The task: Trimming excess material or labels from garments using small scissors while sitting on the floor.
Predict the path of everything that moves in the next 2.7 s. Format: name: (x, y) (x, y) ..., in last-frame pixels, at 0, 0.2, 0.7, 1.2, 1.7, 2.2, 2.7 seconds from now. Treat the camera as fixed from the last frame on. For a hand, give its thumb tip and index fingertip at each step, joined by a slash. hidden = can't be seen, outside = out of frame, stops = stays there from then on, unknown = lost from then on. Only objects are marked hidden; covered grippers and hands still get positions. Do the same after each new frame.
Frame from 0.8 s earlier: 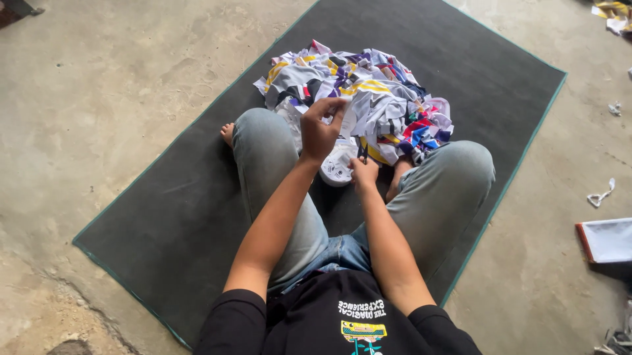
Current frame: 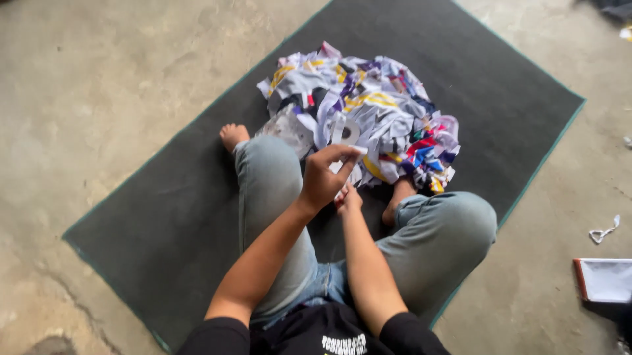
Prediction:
white printed label strip: (354, 164) (363, 170) (367, 165) (369, 167) (368, 172) (357, 183) (369, 199)
small dark scissors: (367, 175) (368, 174) (370, 173) (384, 169) (388, 172) (384, 166) (418, 180)
left hand: (359, 156)/(363, 154) (366, 156)/(374, 149) (355, 180)/(368, 149) (336, 216)/(363, 186) (346, 228)/(358, 199) (335, 210)/(336, 183) (350, 238)/(354, 225)
right hand: (347, 180)/(347, 184) (356, 177)/(352, 182) (382, 157)/(378, 151) (373, 160)/(380, 158) (374, 162)/(381, 161) (361, 168)/(363, 162) (388, 174)/(389, 171)

